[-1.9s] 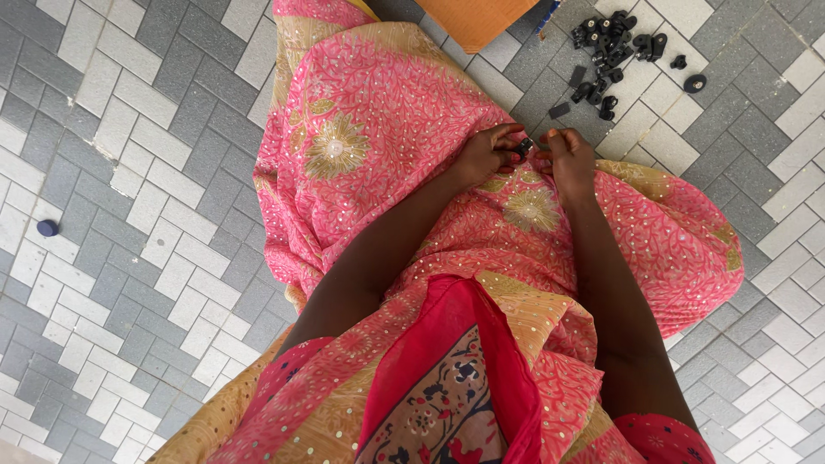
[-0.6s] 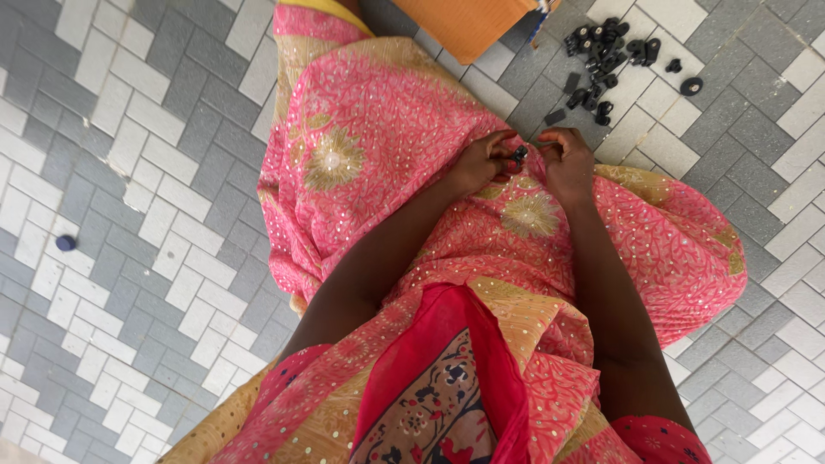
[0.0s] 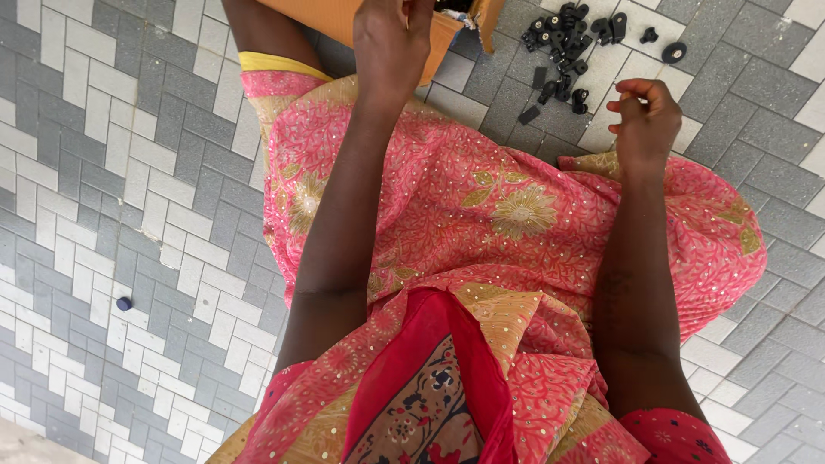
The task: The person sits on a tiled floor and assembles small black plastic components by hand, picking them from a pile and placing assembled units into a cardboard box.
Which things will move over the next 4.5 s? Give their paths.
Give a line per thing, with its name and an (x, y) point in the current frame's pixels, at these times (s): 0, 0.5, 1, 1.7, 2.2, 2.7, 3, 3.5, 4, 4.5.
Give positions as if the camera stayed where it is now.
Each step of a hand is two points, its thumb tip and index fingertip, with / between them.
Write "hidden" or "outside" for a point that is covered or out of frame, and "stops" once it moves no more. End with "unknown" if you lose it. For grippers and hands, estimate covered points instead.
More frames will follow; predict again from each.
small black plastic component: (580, 101) (580, 101) (578, 102) (557, 104) (559, 104) (561, 103) (566, 102) (586, 90) (561, 102) (589, 77)
small black plastic component: (539, 77) (539, 77) (539, 94) (540, 70) (556, 67) stops
left hand: outside (530, 110)/(539, 85) (536, 108)/(541, 86) (540, 116)/(545, 59) (534, 137)/(529, 97) (513, 138)/(517, 127) (526, 88)/(527, 80) (522, 172)/(530, 162) (520, 151)/(526, 142) (521, 155)/(524, 148)
right hand: (632, 96)/(624, 89) (577, 107)/(594, 75) (578, 101)/(584, 83) (562, 102)/(567, 86) (561, 103)/(565, 88) (568, 107)/(570, 90) (574, 105)/(578, 88) (600, 94)/(603, 77) (578, 107)/(583, 90) (604, 80)/(612, 64)

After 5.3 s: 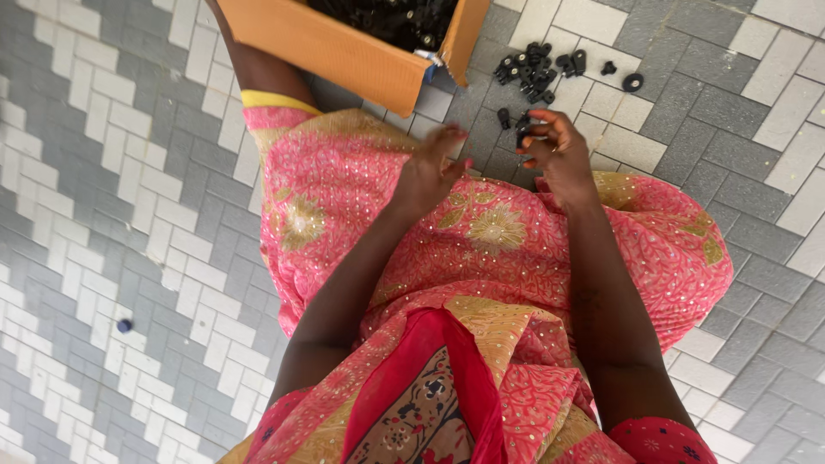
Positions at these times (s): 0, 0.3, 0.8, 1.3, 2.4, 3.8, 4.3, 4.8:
small black plastic component: (525, 138) (480, 157) (480, 168) (491, 174) (495, 176) (482, 180) (441, 25) hidden
left hand: (461, 160)/(460, 129) (451, 178)/(451, 158) (478, 174)/(483, 157) (487, 181)/(495, 162) (485, 188)/(486, 154) (474, 191)/(474, 158) (426, 46)/(420, 24) (524, 132)/(519, 92)
right hand: (527, 143)/(531, 118) (487, 166)/(485, 148) (479, 180)/(482, 162) (492, 164)/(494, 171) (502, 160)/(505, 161) (492, 183)/(482, 179) (637, 107)/(630, 98) (651, 82)/(656, 65)

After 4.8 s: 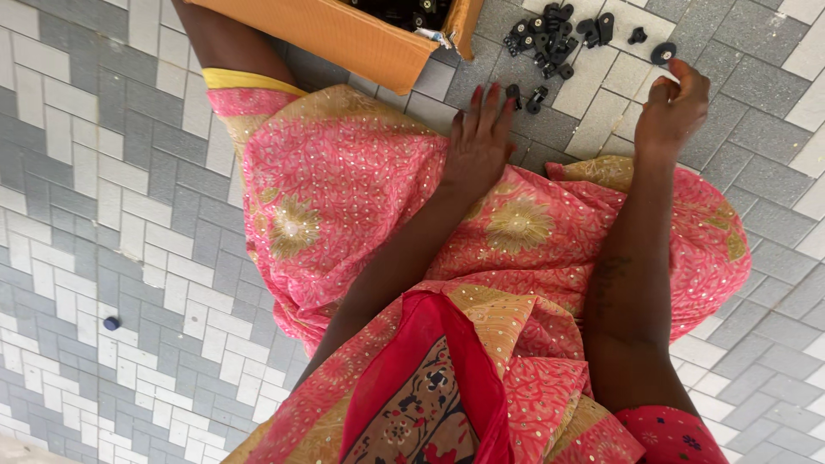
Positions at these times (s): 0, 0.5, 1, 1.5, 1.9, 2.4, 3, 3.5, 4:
round black plastic knob: (664, 53) (580, 109) (496, 165) (474, 182) (465, 175) (441, 100) hidden hidden hidden
pile of black plastic components: (547, 37) (547, 37) (547, 37) (547, 37) (547, 37) (547, 37) (547, 37) (567, 26) (563, 84)
left hand: (513, 146)/(509, 100) (505, 169)/(493, 116) (466, 179)/(467, 154) (475, 192)/(478, 167) (468, 184)/(464, 164) (438, 116)/(437, 83) (528, 103)/(532, 49) (582, 73)/(574, 7) (563, 111)/(591, 81)
right hand: (662, 87)/(670, 66) (617, 89)/(619, 68) (508, 167)/(497, 151) (488, 180)/(483, 163) (498, 166)/(492, 158) (535, 138)/(531, 134) (724, 101)/(718, 94) (714, 82)/(703, 79) (694, 83)/(690, 74)

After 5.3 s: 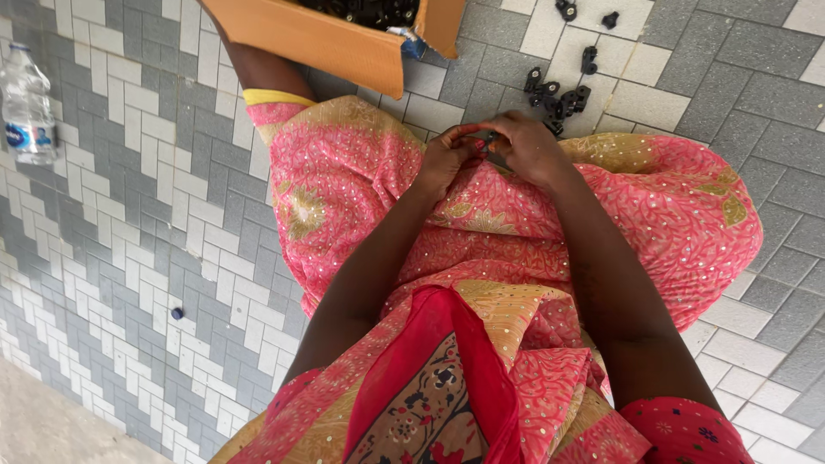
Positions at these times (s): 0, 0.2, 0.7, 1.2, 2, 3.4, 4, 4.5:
small black plastic component: hidden hidden hidden (504, 134) (499, 119) (499, 116) (509, 107) hidden
right hand: (497, 146)/(485, 126) (489, 151)/(486, 139) (492, 145)/(491, 127) (617, 89)/(619, 78) (545, 94)/(548, 78) (509, 126)/(511, 112) (532, 103)/(528, 98) (627, 65)/(624, 59)

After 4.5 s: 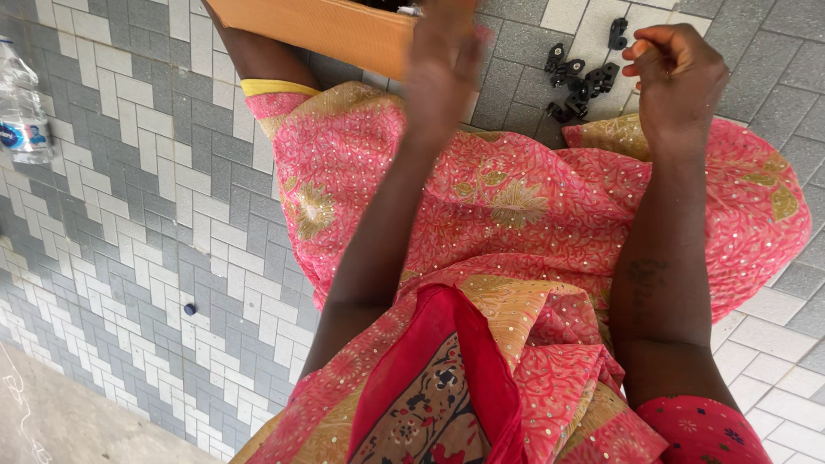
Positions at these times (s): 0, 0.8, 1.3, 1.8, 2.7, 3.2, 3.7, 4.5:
small black plastic component: (558, 113) (506, 110) (484, 127) (492, 127) (492, 126) (493, 136) (491, 129) (489, 128)
left hand: (477, 39)/(463, 17) (499, 117)/(507, 107) (480, 135)/(485, 128) (490, 132)/(497, 127) (487, 129)/(494, 130) (487, 135)/(495, 133) (485, 132)/(492, 131) (486, 132)/(492, 124)
right hand: (644, 47)/(641, 41) (563, 83)/(563, 62) (500, 143)/(503, 119) (489, 146)/(501, 133) (495, 131)/(500, 122) (489, 129)/(510, 131) (501, 137)/(501, 129) (497, 139)/(497, 126)

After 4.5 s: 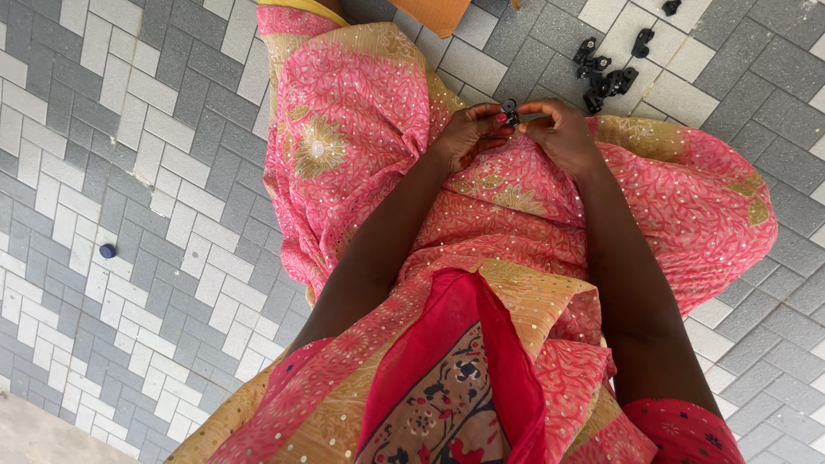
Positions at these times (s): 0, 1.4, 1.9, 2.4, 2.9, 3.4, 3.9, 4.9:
small black plastic component: (593, 102) (593, 102) (562, 101) (529, 100) (517, 127) (523, 125) (524, 122) hidden
left hand: (501, 117)/(504, 110) (605, 11)/outside (605, 134)/(610, 125) (531, 104)/(537, 85) (513, 126)/(518, 107) (515, 135)/(525, 111) (514, 134)/(521, 113) outside
right hand: (521, 127)/(522, 113) (726, 79)/(721, 78) (731, 72)/(727, 70) (649, 78)/(651, 67) (528, 134)/(532, 115) (528, 126)/(536, 116) (540, 126)/(534, 116) (712, 79)/(712, 68)

